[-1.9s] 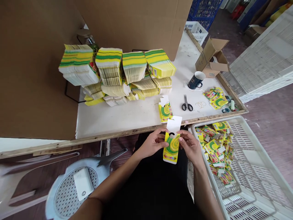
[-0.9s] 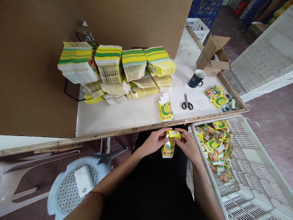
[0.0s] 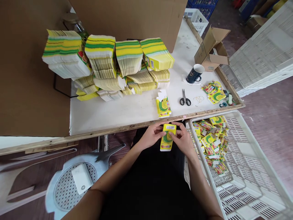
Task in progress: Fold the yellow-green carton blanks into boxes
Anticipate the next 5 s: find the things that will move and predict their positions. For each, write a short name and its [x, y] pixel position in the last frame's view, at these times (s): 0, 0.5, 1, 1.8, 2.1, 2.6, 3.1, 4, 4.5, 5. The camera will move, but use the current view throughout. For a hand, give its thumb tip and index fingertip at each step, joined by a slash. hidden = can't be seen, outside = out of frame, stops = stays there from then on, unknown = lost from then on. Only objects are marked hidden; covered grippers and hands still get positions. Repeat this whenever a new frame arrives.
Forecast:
yellow-green carton blank: [168, 137] [174, 141] hidden hidden hidden hidden hidden hidden hidden hidden
yellow-green carton blank: [163, 105] [163, 105] [163, 105] [163, 102] [169, 109] [162, 123] [163, 123] [167, 122] [170, 135] [173, 139]
left hand: [169, 133]/[170, 123] [176, 136]/[178, 127] [170, 131]/[168, 118] [159, 124]/[157, 117] [158, 120]/[159, 112] [161, 123]/[171, 121] [161, 127]/[171, 123] [167, 126]/[159, 115] [168, 137]/[168, 124] [172, 139]/[171, 122]
right hand: [170, 131]/[171, 124] [177, 131]/[177, 128] [212, 122]/[215, 126] [168, 110]/[171, 109] [175, 117]/[175, 117] [171, 129]/[172, 130] [170, 128]/[171, 128] [169, 128]/[172, 128] [175, 133]/[175, 124] [180, 129]/[178, 125]

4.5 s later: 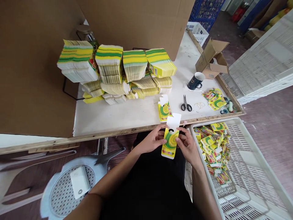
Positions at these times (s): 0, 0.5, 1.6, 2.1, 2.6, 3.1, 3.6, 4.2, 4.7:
yellow-green carton blank: [171, 139] [174, 143] [177, 143] hidden hidden hidden hidden hidden hidden
yellow-green carton blank: [164, 109] [164, 109] [164, 109] [164, 109] [163, 108] [166, 109] [162, 124] [165, 124] [170, 138]
left hand: [169, 141]/[169, 129] [172, 144]/[172, 126] [177, 141]/[176, 128] [171, 136]/[171, 127] [163, 130]/[163, 124] [159, 124]/[159, 118] [163, 130]/[169, 124] [166, 130]/[158, 117] [167, 138]/[167, 122]
right hand: [176, 138]/[176, 129] [181, 134]/[179, 130] [179, 133]/[179, 128] [176, 116]/[180, 113] [168, 114]/[171, 112] [173, 118]/[174, 117] [168, 131]/[169, 128] [168, 131]/[170, 131] [175, 132]/[173, 126]

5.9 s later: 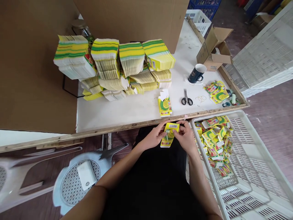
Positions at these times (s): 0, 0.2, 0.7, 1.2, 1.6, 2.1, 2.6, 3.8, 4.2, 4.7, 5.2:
yellow-green carton blank: [165, 105] [165, 105] [165, 105] [165, 105] [165, 103] [164, 103] [164, 102] [164, 120] [166, 119] [169, 135] [170, 134]
left hand: [170, 133]/[172, 121] [171, 133]/[171, 121] [172, 133]/[172, 121] [174, 126]/[176, 119] [164, 126]/[166, 120] [161, 125]/[162, 119] [161, 126]/[162, 120] [164, 121]/[168, 120] [167, 126]/[158, 112] [169, 137]/[169, 124] [170, 134]/[172, 121]
right hand: [173, 130]/[177, 124] [172, 130]/[176, 124] [175, 126]/[176, 123] [207, 121]/[211, 119] [165, 111]/[171, 107] [166, 110]/[170, 108] [168, 110]/[172, 108] [169, 128]/[169, 130] [172, 127]/[173, 126] [176, 127]/[174, 126] [182, 126]/[178, 121]

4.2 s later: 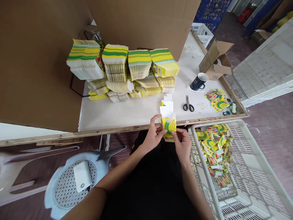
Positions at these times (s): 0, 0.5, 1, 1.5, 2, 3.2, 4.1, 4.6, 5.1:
yellow-green carton blank: [168, 123] [172, 139] [172, 138] [173, 139] [188, 134] hidden hidden hidden hidden
yellow-green carton blank: [167, 100] [167, 100] [167, 100] [167, 100] [167, 100] [171, 105] [170, 127] [169, 127] [175, 143]
left hand: [169, 131]/[161, 116] [170, 142]/[170, 129] [172, 139]/[173, 126] [174, 139]/[175, 125] [179, 137]/[176, 121] [162, 126]/[162, 119] [169, 129]/[173, 124] [170, 132]/[161, 117] [172, 141]/[172, 133]
right hand: [174, 132]/[174, 130] [178, 132]/[176, 130] [184, 132]/[179, 127] [174, 133]/[175, 124] [196, 131]/[196, 127] [174, 113]/[176, 114] [171, 133]/[171, 131] [171, 134]/[171, 134] [179, 135]/[177, 134]

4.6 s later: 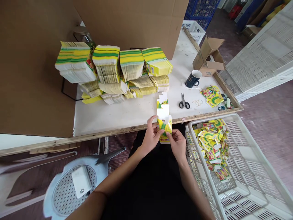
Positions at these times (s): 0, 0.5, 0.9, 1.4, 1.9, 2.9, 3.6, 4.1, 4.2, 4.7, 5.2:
yellow-green carton blank: [164, 125] [170, 140] [172, 143] [170, 142] [170, 142] hidden hidden hidden hidden hidden hidden
yellow-green carton blank: [163, 102] [163, 102] [163, 102] [163, 102] [163, 102] [161, 104] [161, 104] [159, 120] [161, 121] [166, 122] [170, 140]
left hand: [166, 130]/[158, 116] [169, 139]/[169, 131] [172, 140]/[173, 127] [171, 138]/[174, 127] [171, 138]/[171, 127] [162, 122]/[163, 113] [163, 122]/[165, 116] [161, 124]/[169, 121] [162, 125]/[170, 122] [167, 126]/[160, 114] [171, 140]/[170, 130]
right hand: [168, 132]/[168, 133] [176, 133]/[173, 132] [181, 133]/[179, 127] [173, 134]/[176, 128] [174, 134]/[176, 127] [165, 113]/[169, 109] [168, 113]/[170, 111] [168, 126]/[170, 124] [168, 128]/[170, 126] [170, 128]/[172, 129] [176, 132]/[174, 129]

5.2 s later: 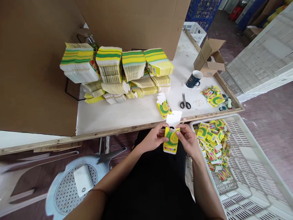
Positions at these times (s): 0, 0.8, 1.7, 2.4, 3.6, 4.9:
yellow-green carton blank: [164, 107] [164, 107] [164, 107] [165, 106] [168, 126] [172, 130]
left hand: [172, 139]/[171, 129] [172, 137]/[174, 125] [167, 126]/[166, 120] [161, 121]/[160, 116] [168, 131]/[173, 126] [171, 130]/[170, 127]
right hand: [177, 132]/[175, 129] [174, 132]/[175, 126] [196, 114]/[197, 111] [166, 111]/[170, 108] [169, 127]/[168, 130] [175, 132]/[174, 135]

